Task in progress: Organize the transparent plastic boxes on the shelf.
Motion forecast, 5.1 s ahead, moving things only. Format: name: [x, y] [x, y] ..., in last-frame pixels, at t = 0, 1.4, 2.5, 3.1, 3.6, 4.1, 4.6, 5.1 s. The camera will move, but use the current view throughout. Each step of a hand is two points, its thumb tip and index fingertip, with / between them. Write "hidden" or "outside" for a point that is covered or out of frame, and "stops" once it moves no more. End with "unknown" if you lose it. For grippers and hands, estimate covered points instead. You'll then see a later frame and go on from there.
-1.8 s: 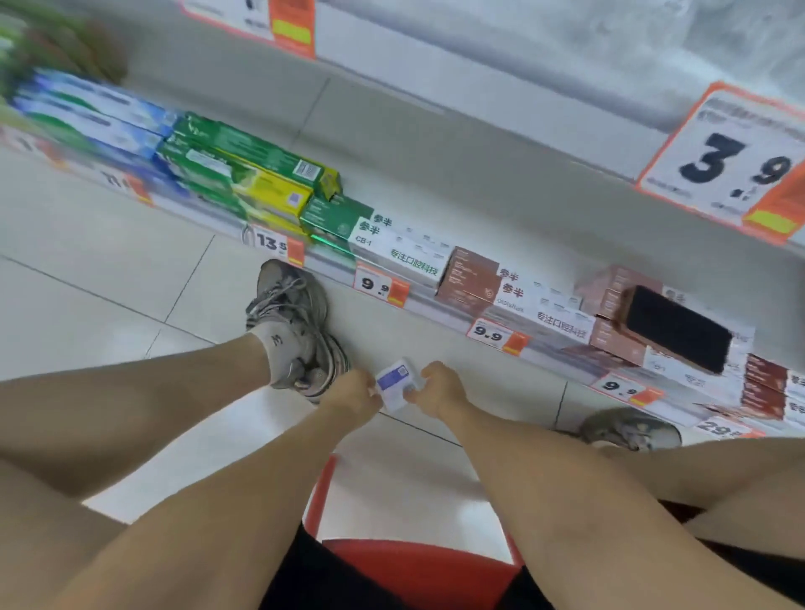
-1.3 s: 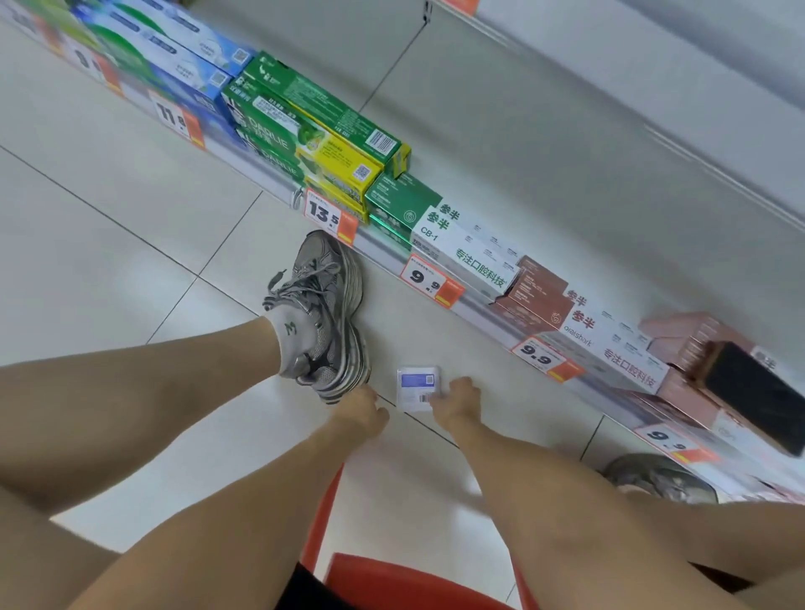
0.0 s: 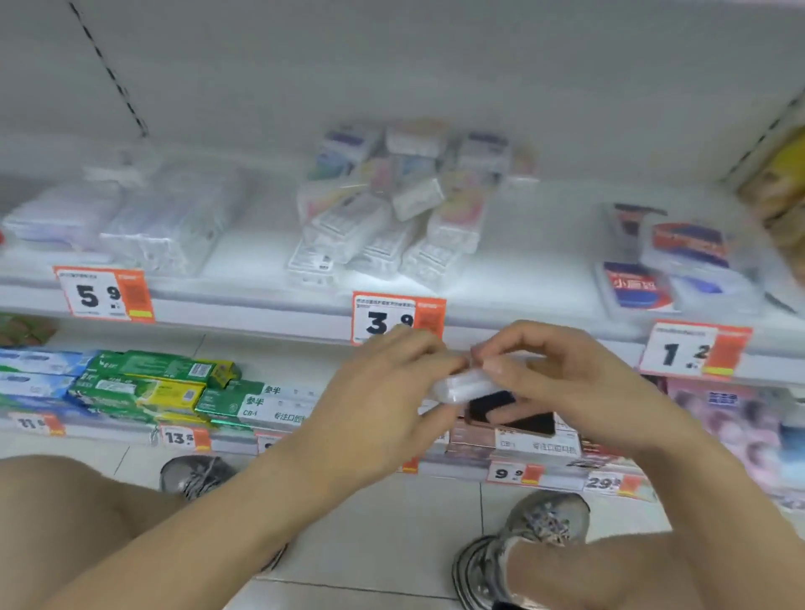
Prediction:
clear floss box with blue back label: [465, 385] outside stops
red and blue floss box: hidden hidden [408, 155] [261, 169] [285, 169] [536, 190] [658, 240] [650, 224]
red and blue floss box: hidden hidden [328, 116] [334, 138] [351, 106] [654, 124] [775, 234] [791, 238]
left hand: [461, 398]/[474, 365] [478, 233]/[447, 195] [378, 155]/[354, 130] [215, 155]/[187, 129] [243, 154]/[219, 131] [508, 175]/[496, 144] [643, 210]/[623, 206] [700, 207]/[637, 213]
right hand: [488, 364]/[480, 370] [678, 207]/[688, 190] [434, 88]/[417, 155] [329, 166]/[337, 137] [393, 95]/[394, 122] [669, 147]/[660, 132] [800, 211]/[799, 205] [785, 233]/[790, 221]

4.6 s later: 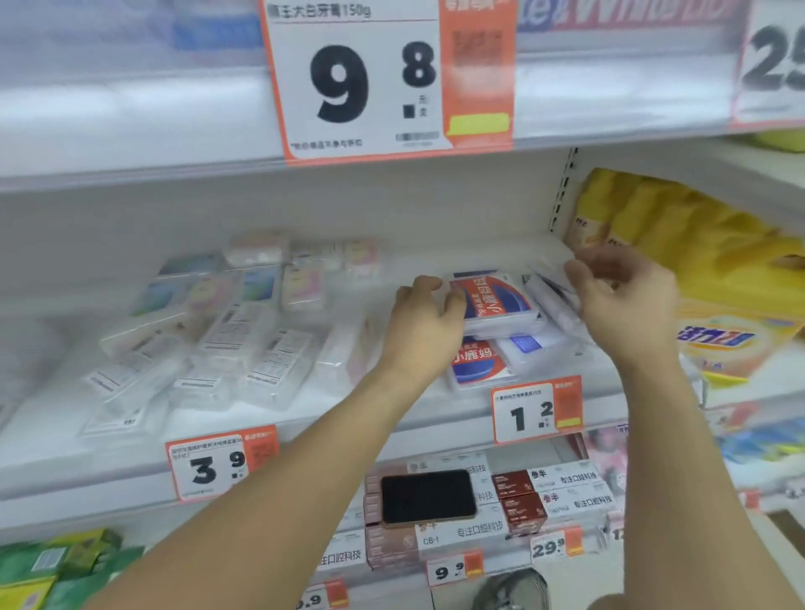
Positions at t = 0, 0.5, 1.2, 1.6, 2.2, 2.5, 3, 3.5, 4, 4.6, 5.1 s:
red and blue floss box: [491, 302] [482, 287] [489, 286] [479, 276] stops
red and blue floss box: [560, 287] [578, 286] [588, 299] [579, 297] [567, 294] stops
clear floss box with pink label: [342, 355] [342, 355] [342, 355] [332, 342] [316, 323] [316, 315] [246, 341] [246, 341] [246, 341] [246, 341] [232, 346]
clear floss box with pink label: [234, 335] [234, 335] [234, 335] [234, 335] [205, 339] [113, 311] [145, 318] [141, 315] [137, 308] [145, 310] [164, 313]
clear floss box with printed back label: hidden hidden [135, 367] [135, 367] [119, 370] [111, 372] [121, 378] [130, 366] [149, 360] [154, 364] [166, 365]
pink and yellow floss box: [257, 249] [257, 249] [257, 249] [257, 249] [257, 249] [257, 249] [257, 249] [257, 249] [246, 227] [213, 267] [213, 267]
left hand: [450, 287]/[441, 281] [495, 275]/[459, 284] [481, 291]/[455, 290] [388, 308]/[392, 300] [215, 360]/[211, 318] [57, 328]/[92, 311] [134, 366]/[151, 346] [154, 360]/[152, 311] [138, 348]/[141, 314] [158, 364]/[152, 323] [162, 433]/[140, 331]
right hand: [574, 262]/[575, 256] [571, 283]/[580, 268] [584, 294]/[591, 284] [550, 256]/[557, 247] [317, 331]/[320, 294] [338, 325]/[325, 302] [273, 314]/[297, 292] [261, 280]/[311, 241] [232, 214]/[266, 202] [336, 273]/[353, 262] [185, 419]/[197, 310]

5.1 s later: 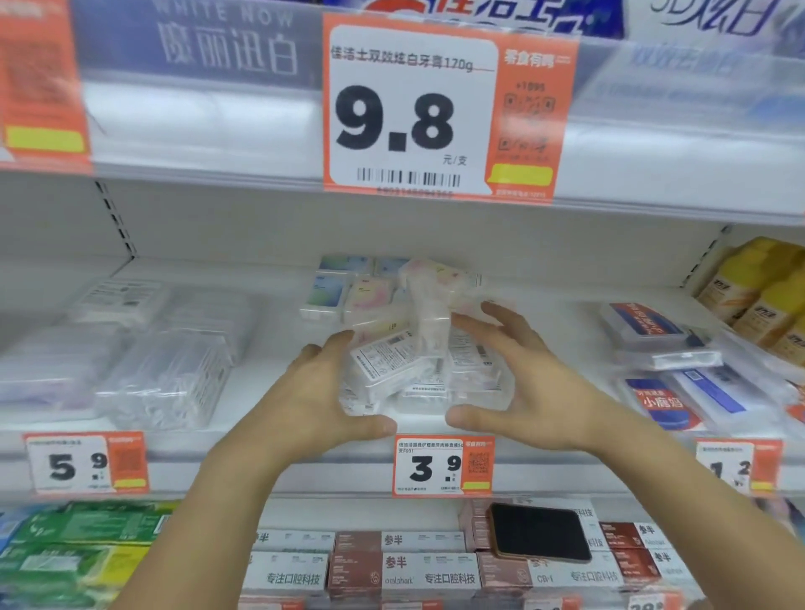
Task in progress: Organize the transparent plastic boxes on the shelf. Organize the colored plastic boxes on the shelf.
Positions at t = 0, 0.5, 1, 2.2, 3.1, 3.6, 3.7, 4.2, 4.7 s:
clear floss multipack with lilac label: [57, 367] [57, 367] [57, 367] [57, 367] [129, 358] [146, 369] [147, 369] [144, 372] [135, 373]
clear floss multipack with lilac label: [163, 379] [163, 379] [163, 379] [163, 379] [221, 338] [210, 349] [211, 361] [236, 362] [273, 378]
clear floss box with pink label: [430, 314] [440, 307] [458, 303] [473, 295] hidden hidden hidden hidden hidden
clear floss box with printed back label: [390, 361] [410, 345] [422, 345] [429, 346] stops
left hand: [395, 425]/[365, 324] [417, 374]/[371, 307] [420, 360]/[381, 290] [345, 294]/[344, 280] [75, 372]/[80, 337] [85, 367]/[105, 334] [85, 371]/[105, 337] [93, 387]/[101, 348] [38, 351]/[79, 352]
right hand: [452, 419]/[450, 316] [439, 327]/[434, 298] [476, 342]/[481, 302] [452, 310]/[469, 256] [194, 310]/[192, 310] [169, 300]/[193, 336] [156, 313]/[202, 355] [205, 320]/[202, 337] [195, 356]/[234, 349]

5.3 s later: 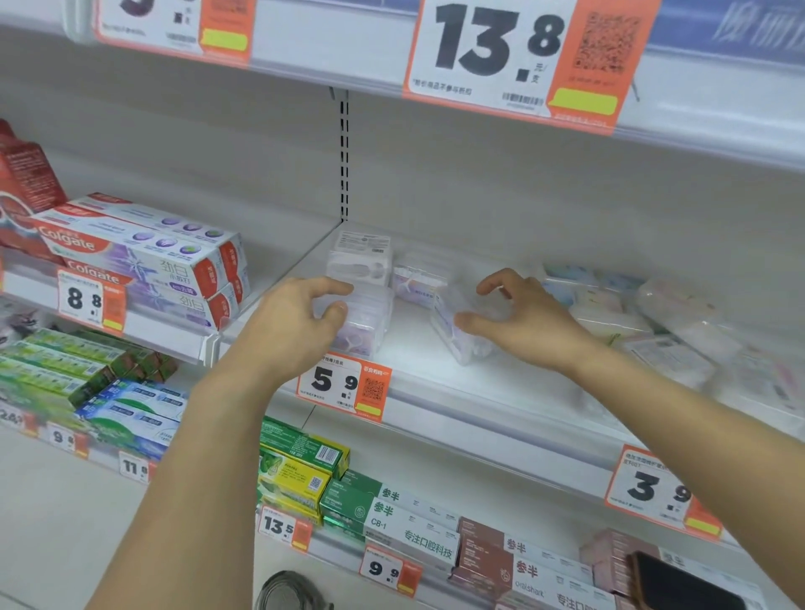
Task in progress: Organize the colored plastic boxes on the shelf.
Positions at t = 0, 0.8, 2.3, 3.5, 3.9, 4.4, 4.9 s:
clear floss multipack with lilac label: [468, 321] [415, 343] stops
small clear floss pack: [361, 257] [361, 257] [358, 225] [359, 219] [371, 214] [370, 191] [368, 274]
small clear floss pack: [423, 278] [423, 278] [442, 273] [433, 279] [432, 286] stops
left hand: [341, 297]/[353, 278] [332, 310]/[348, 292] [353, 192]/[343, 191] [347, 185]/[345, 196] [335, 172]/[346, 226] [354, 182]/[357, 194] [353, 238]/[346, 248]
right hand: [457, 318]/[473, 292] [427, 344]/[426, 308] [462, 236]/[452, 228] [431, 263]/[441, 253] [372, 223]/[376, 202] [359, 189]/[377, 174] [352, 270]/[361, 265]

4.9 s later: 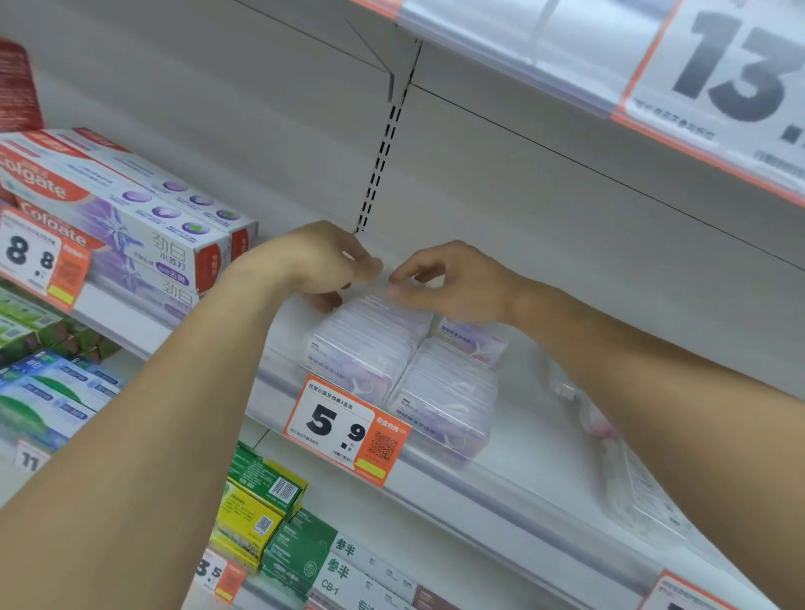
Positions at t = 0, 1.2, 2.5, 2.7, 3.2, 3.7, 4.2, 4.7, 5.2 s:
small clear floss pack: [392, 302] [395, 300] hidden hidden hidden hidden hidden [594, 367] [594, 367]
small clear floss pack: [472, 337] [466, 337] hidden hidden hidden hidden hidden [620, 394] [620, 394]
blue-green floss box: hidden hidden hidden [681, 452] [652, 425] [717, 442] [655, 454] [644, 510] [665, 523]
blue-green floss box: hidden hidden hidden [674, 475] [655, 486] [729, 523] [799, 554] [762, 564] [762, 573]
left hand: [390, 260]/[374, 267] [388, 300]/[370, 290] [702, 534]/[711, 457] [700, 498]/[715, 442] [665, 427]/[664, 433] [724, 438]/[725, 458] [727, 407]/[657, 425] [713, 471]/[688, 490] [751, 509]/[714, 515]
right hand: [384, 296]/[389, 290] [450, 348]/[458, 309] [720, 556]/[749, 469] [798, 513]/outside outside [788, 543]/outside outside outside/[768, 529] outside/[758, 544]

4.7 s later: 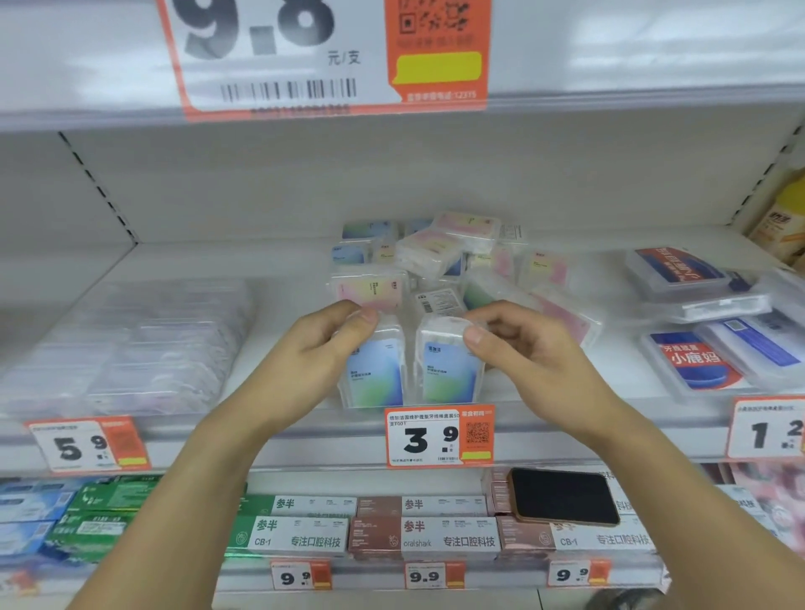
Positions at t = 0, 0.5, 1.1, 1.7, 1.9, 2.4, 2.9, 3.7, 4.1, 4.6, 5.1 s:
pink and yellow floss box: [367, 288] [367, 288] [367, 288] [374, 294] [369, 287] [455, 238] [488, 264] [522, 335] [523, 335] [531, 363] [517, 373]
pink and yellow floss box: [569, 314] [569, 314] [569, 314] [568, 287] [605, 274] [531, 331] [563, 275] [612, 303] [664, 294] [629, 354] [606, 367]
left hand: [374, 312]/[386, 334] [385, 332]/[393, 347] [381, 328]/[392, 334] [368, 294]/[351, 238] [365, 291]/[356, 262] [444, 234]/[427, 219] [507, 281]/[485, 248] [559, 299]/[546, 312] [555, 304]/[548, 313] [577, 332]/[549, 334] [558, 348]/[535, 350]
right hand: [467, 332]/[453, 331] [462, 342]/[446, 348] [570, 269]/[572, 254] [536, 294]/[564, 254] [567, 283]/[596, 244] [518, 350]/[513, 307] [520, 269]/[556, 244] [590, 283]/[585, 248] [632, 322]/[639, 263] [603, 365]/[588, 334] [580, 383]/[576, 360]

